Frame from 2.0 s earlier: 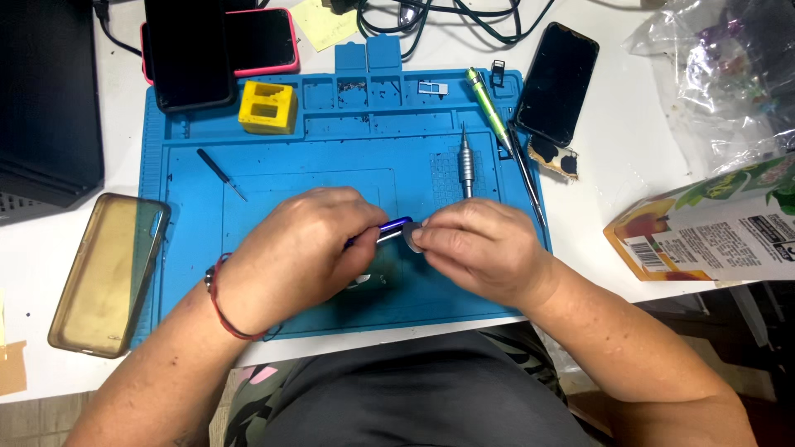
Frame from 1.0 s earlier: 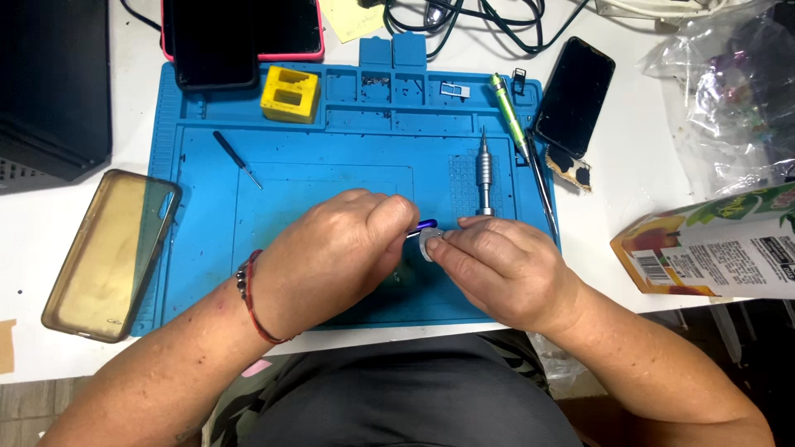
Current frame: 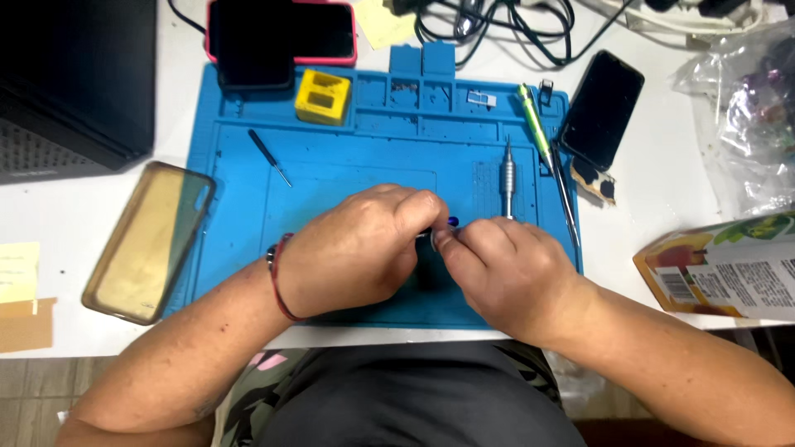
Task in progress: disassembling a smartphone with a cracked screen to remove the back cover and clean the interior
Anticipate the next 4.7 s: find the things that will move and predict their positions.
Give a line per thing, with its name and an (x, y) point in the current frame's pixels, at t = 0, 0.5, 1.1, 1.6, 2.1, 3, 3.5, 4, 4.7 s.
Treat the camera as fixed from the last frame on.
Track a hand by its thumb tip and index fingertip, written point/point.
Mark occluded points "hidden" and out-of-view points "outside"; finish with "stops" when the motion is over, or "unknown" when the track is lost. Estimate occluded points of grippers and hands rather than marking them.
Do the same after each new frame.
blue smartphone with cracked screen: (445, 223) (413, 231) (372, 239) (377, 236) (375, 236) (322, 257) (368, 240) (389, 221) (399, 265)
small gray pry pick: (439, 238) (432, 214) (441, 220) (473, 228) (454, 232) (441, 234) (457, 213) (463, 213) hidden
left hand: (393, 243)/(433, 238) (424, 273)/(409, 216) (410, 242)/(425, 221) (404, 238)/(424, 220) (414, 240)/(428, 223) (425, 248)/(425, 235) (436, 233)/(426, 231) (406, 218)/(418, 193) (408, 231)/(430, 217)
right hand: (449, 233)/(451, 243) (449, 217)/(441, 222) (455, 219)/(441, 217) (475, 234)/(479, 230) (454, 238)/(458, 236) (442, 247)/(447, 246) (456, 216)/(461, 212) (469, 211)/(463, 207) (446, 233)/(446, 232)

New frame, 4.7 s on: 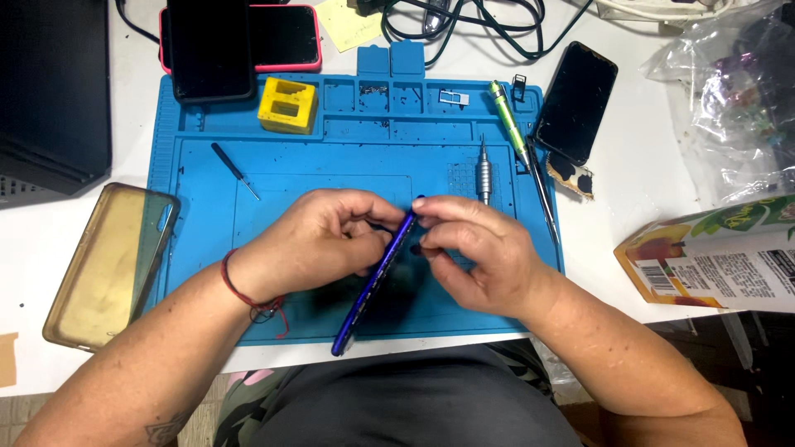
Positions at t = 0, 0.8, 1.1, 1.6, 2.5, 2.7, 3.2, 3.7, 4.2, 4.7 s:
blue smartphone with cracked screen: (375, 279) (375, 277) (377, 273) (382, 271) (389, 276) (397, 284) (422, 299) (420, 294) (415, 284) (412, 281)
small gray pry pick: hidden hidden hidden hidden (420, 250) (426, 249) (443, 249) (433, 258) (455, 307) (451, 308)
left hand: (383, 243)/(405, 227) (387, 255)/(378, 260) (383, 249)/(364, 260) (381, 246)/(368, 254) (398, 255)/(381, 263) (401, 261)/(390, 266) (418, 277)/(444, 206) (411, 272)/(419, 228) (408, 264)/(407, 220) (405, 259)/(403, 212)
right hand: (421, 245)/(420, 244) (408, 254)/(410, 254) (405, 270)/(409, 263) (405, 269)/(410, 263) (423, 240)/(422, 241) (428, 235)/(432, 238) (451, 261)/(430, 231) (431, 247)/(436, 239) (452, 306)/(450, 293) (449, 306)/(447, 295)

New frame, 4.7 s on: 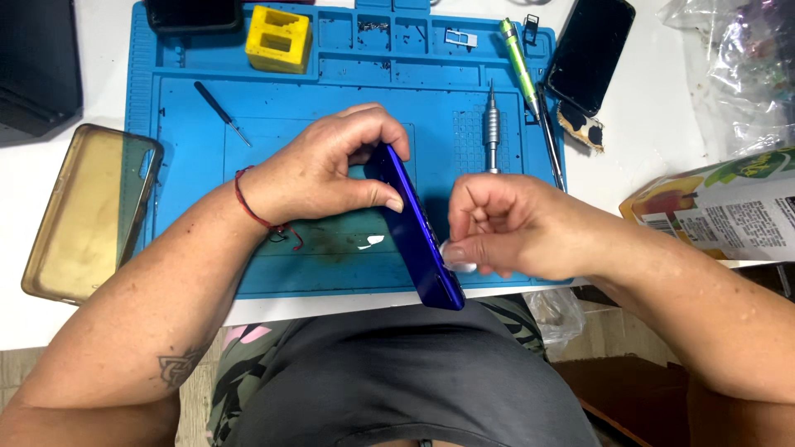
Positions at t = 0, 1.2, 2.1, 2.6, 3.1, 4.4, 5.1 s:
blue smartphone with cracked screen: (415, 228) (420, 238) (417, 221) (422, 221) (423, 220) (439, 214) (437, 204)
small gray pry pick: (456, 257) (443, 219) (423, 174) (421, 163) (422, 163) hidden (418, 139)
left hand: (408, 206)/(407, 155) (409, 215)/(408, 193) (407, 207)/(425, 114) (400, 193)/(421, 121) (394, 181)/(413, 120) (400, 176)/(407, 124) (396, 179)/(394, 126)
right hand: (453, 254)/(451, 243) (437, 217)/(443, 202) (417, 161)/(423, 145) (412, 145)/(422, 137) (412, 142)/(426, 157) (398, 135)/(423, 150) (422, 148)/(436, 155)

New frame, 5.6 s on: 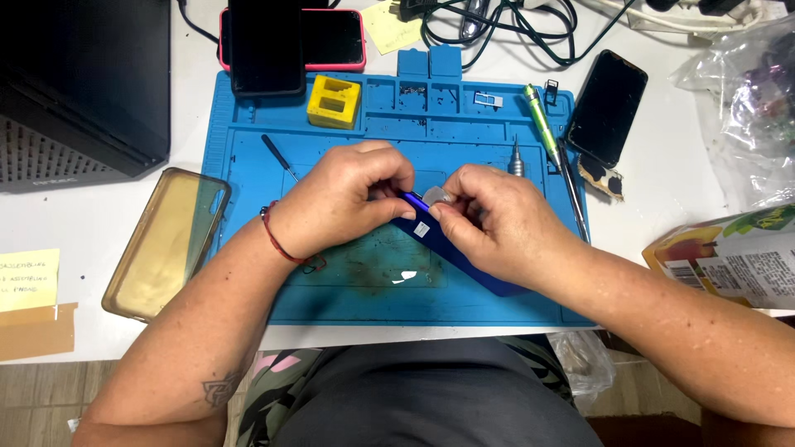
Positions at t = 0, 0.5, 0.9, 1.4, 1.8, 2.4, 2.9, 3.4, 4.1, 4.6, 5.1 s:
blue smartphone with cracked screen: (457, 247) (451, 246) (453, 243) (453, 242) (453, 242) (460, 246) (457, 247) (460, 237) (467, 210) (472, 214) (474, 214)
small gray pry pick: (436, 197) (432, 199) (435, 193) (441, 191) (440, 191) (437, 188) (434, 191) hidden hidden (531, 206) (540, 218)
left hand: (412, 207)/(410, 189) (409, 210)/(407, 195) (407, 210)/(407, 192) (413, 209)/(419, 198) (409, 211)/(414, 198) (415, 208)/(415, 199) (417, 217)/(413, 198) (431, 194)/(413, 154) (443, 216)/(449, 187) (446, 216)/(455, 191) (447, 217)/(455, 190)
right hand: (441, 207)/(448, 210) (436, 206)/(450, 218) (434, 194)/(452, 210) (435, 195)/(454, 207) (434, 198)/(453, 209) (436, 193)/(459, 204) (430, 196)/(453, 208) (450, 191)/(460, 193) (513, 207)/(524, 203) (521, 220)/(535, 218) (532, 235)/(545, 234)

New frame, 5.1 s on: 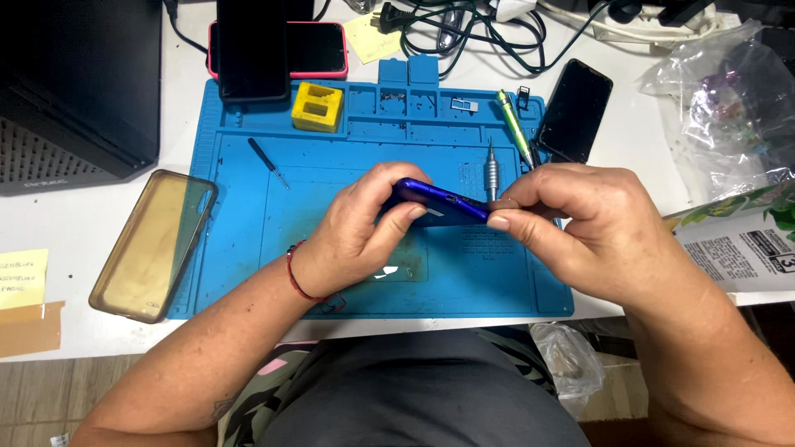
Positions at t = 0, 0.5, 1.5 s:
blue smartphone with cracked screen: (442, 204) (443, 197) (437, 229)
small gray pry pick: (501, 205) (499, 203) (470, 246)
left hand: (417, 207)/(425, 183) (425, 199)/(435, 154) (451, 266)/(467, 173)
right hand: (493, 220)/(506, 220) (491, 228)/(511, 219) (458, 279)/(473, 238)

